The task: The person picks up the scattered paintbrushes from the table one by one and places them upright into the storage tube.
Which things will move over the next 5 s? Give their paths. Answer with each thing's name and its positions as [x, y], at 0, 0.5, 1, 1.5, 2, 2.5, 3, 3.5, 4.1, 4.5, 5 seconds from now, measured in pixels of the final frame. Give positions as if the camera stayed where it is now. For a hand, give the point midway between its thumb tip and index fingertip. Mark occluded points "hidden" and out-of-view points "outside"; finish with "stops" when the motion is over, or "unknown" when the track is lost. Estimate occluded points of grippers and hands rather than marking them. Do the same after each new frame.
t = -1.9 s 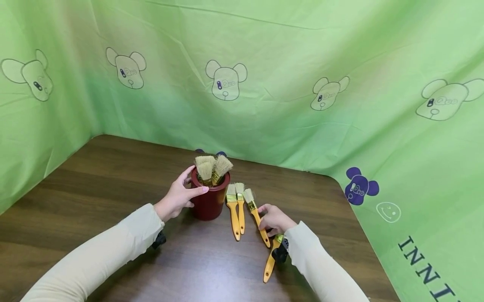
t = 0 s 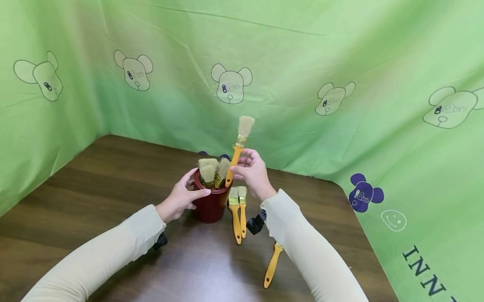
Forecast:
narrow yellow-handled paintbrush: [238, 151] [228, 149] [228, 152] [228, 155] [206, 179] stops
right hand: [248, 160] [239, 157] [240, 158] [240, 164] [242, 167] [259, 190] [273, 223] [257, 217] [258, 219] [260, 223] [259, 224]

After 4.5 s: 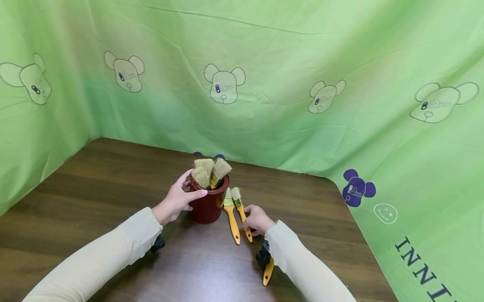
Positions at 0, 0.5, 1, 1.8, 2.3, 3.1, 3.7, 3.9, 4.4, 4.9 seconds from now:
narrow yellow-handled paintbrush: [242, 213] [242, 213] [246, 195] [250, 157] [249, 149] [226, 156] [218, 178] stops
right hand: [256, 221] [256, 223] [258, 205] [256, 168] [253, 160] [235, 166] [247, 174] [251, 193] [249, 216] [245, 216]

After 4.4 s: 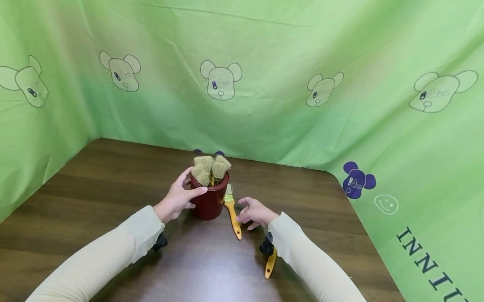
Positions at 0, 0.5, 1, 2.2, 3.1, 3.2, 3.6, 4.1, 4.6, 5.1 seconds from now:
wide yellow-handled paintbrush: [231, 210] [231, 212] [232, 213] [242, 183] [232, 144] [231, 143] [225, 148] [219, 153] [214, 176] [217, 176]
right hand: [250, 212] [245, 212] [246, 217] [256, 189] [242, 152] [240, 152] [234, 156] [231, 159] [236, 163] [270, 195]

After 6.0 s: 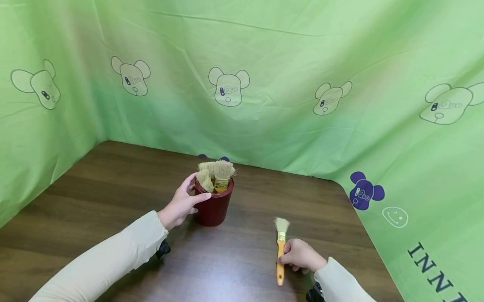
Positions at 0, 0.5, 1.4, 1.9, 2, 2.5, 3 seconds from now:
narrow yellow-handled paintbrush: [281, 250] [278, 238] [277, 201] [272, 158] [266, 155] [226, 156] [225, 160]
right hand: [295, 260] [295, 245] [293, 211] [280, 168] [273, 165] [237, 163] [236, 166]

